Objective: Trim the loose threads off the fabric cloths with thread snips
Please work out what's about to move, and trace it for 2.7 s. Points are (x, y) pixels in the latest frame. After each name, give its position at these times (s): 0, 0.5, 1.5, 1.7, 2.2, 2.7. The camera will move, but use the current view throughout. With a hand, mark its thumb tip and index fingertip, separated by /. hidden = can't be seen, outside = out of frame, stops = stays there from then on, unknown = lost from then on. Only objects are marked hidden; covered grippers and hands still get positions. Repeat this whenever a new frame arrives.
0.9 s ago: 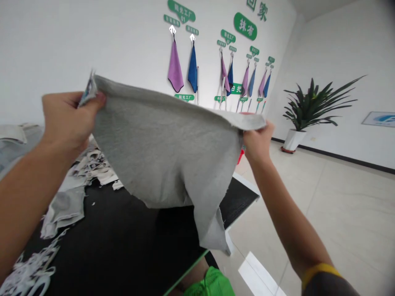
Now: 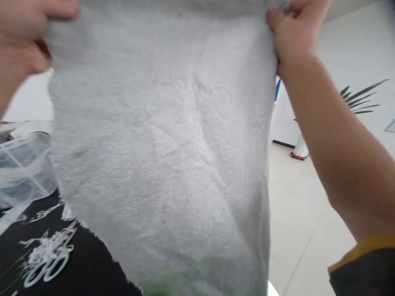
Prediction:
gray fabric cloth: (187, 187) (189, 200) (180, 204) (180, 204) (178, 207) (175, 205)
blue thread snips: hidden hidden (95, 261) outside outside outside

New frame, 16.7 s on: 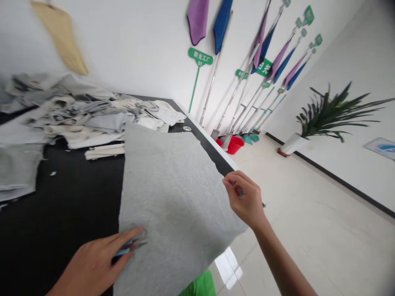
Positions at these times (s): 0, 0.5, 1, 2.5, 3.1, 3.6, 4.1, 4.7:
blue thread snips: (128, 247) (134, 245) (135, 243) (133, 243) (134, 243) (135, 242) (128, 247) (135, 243)
left hand: (131, 247)/(143, 231) (127, 251)/(140, 233) (125, 253)/(132, 242) (125, 248)/(140, 233) (123, 249)/(140, 235) (124, 249)/(140, 234) (124, 249)/(133, 240) (126, 250)/(130, 243)
right hand: (227, 182)/(224, 186) outside outside outside outside outside unknown

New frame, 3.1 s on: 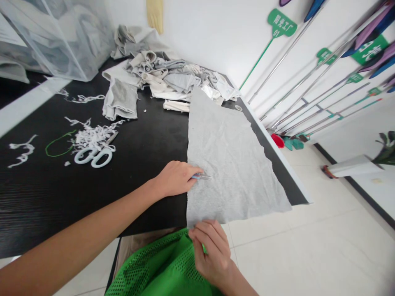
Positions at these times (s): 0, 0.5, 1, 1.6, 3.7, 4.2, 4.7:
gray fabric cloth: (228, 164) (228, 164) (228, 164) (228, 164) (228, 164) (226, 137) (227, 131)
blue thread snips: (200, 177) (201, 176) (196, 177) (201, 177) hidden hidden (183, 109)
right hand: (196, 234)/(190, 233) (209, 231)/(203, 234) (137, 122)/(140, 133) (56, 106)/(58, 115) (198, 86)/(201, 83) (196, 92)/(197, 88) (198, 89)/(196, 90)

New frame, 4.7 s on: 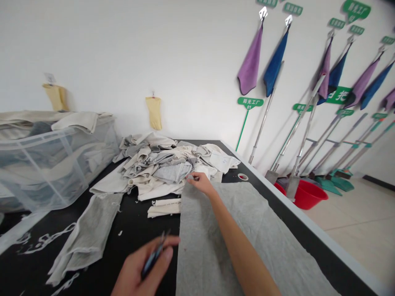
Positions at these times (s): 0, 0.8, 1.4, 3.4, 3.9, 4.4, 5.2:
gray fabric cloth: (238, 243) (230, 230) (228, 232) (235, 241) (237, 244) (240, 243) (236, 242)
blue thread snips: (154, 256) (182, 173) (183, 175) hidden hidden hidden (184, 181)
left hand: (171, 230)/(178, 221) (196, 180)/(192, 176) (192, 178)/(191, 182) unknown
right hand: (188, 180)/(187, 180) (193, 182)/(193, 180) (192, 184)/(195, 182) (197, 181)/(198, 179) (198, 178)/(199, 175) (198, 175)/(198, 173) (197, 174)/(198, 173)

